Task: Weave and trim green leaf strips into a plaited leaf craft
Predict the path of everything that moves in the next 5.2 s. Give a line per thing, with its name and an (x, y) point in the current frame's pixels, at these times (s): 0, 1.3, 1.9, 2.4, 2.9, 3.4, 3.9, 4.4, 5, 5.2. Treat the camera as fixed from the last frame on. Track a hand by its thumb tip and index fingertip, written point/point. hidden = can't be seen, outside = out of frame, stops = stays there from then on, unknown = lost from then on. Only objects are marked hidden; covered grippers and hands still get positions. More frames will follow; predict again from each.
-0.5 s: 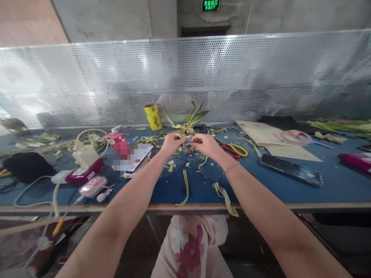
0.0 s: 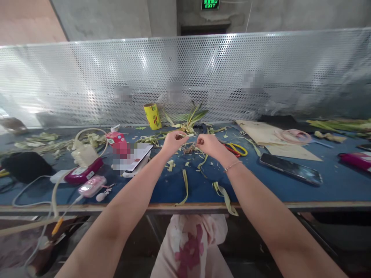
left hand: (190, 138)/(187, 138) (197, 142)/(195, 143) (196, 145)/(194, 149) (193, 136)/(190, 139) (192, 136)/(190, 139) (193, 136)/(191, 141) (193, 136)/(191, 138) stops
right hand: (196, 145)/(197, 145) (198, 137)/(200, 136) (194, 138)/(193, 138) (194, 141)/(192, 141) (194, 138)/(190, 138) (190, 140)/(190, 140) (191, 138)/(192, 135) (192, 136)/(192, 136) (196, 136)/(195, 137) (197, 136)/(197, 137)

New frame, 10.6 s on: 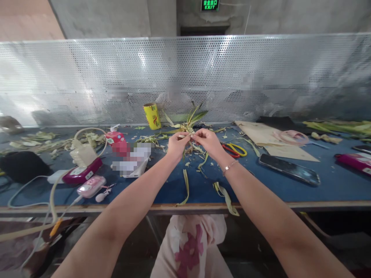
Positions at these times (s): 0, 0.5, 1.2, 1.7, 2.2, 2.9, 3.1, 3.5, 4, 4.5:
right hand: (191, 136)/(195, 138) (192, 136)/(192, 137) (196, 134)/(198, 135) (196, 134)/(194, 136) (192, 135)/(193, 136) (196, 132)/(196, 134) (199, 130)/(197, 131) (195, 138)/(194, 139) (196, 135)/(197, 140) (193, 134)/(195, 132)

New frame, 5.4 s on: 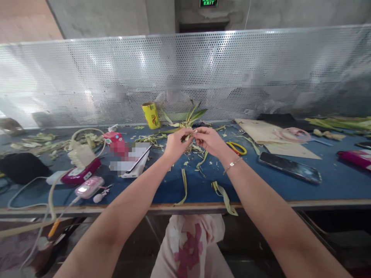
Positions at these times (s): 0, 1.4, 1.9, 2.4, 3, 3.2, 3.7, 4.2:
left hand: (192, 138)/(194, 133) (189, 132)/(186, 134) (189, 132)/(185, 135) (191, 135)/(188, 136) (187, 132)/(183, 134) (186, 131)/(183, 134) (187, 133)/(185, 135) (189, 132)/(186, 136)

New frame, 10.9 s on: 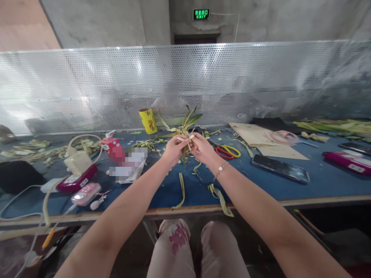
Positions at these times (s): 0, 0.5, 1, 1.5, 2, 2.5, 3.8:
plaited green leaf strip craft: (189, 141) (189, 141) (185, 141) (180, 144) (179, 146) (184, 149) (185, 139)
left hand: (191, 140)/(187, 139) (189, 137)/(186, 139) (186, 137)/(186, 139) (177, 134)/(177, 139) (177, 137)/(177, 141) (182, 138)/(182, 143) (186, 140)/(183, 134)
right hand: (188, 135)/(191, 137) (187, 134)/(191, 137) (185, 143)/(184, 145) (181, 146)/(185, 149) (180, 150)/(184, 152) (185, 153)/(188, 154) (187, 141)/(191, 140)

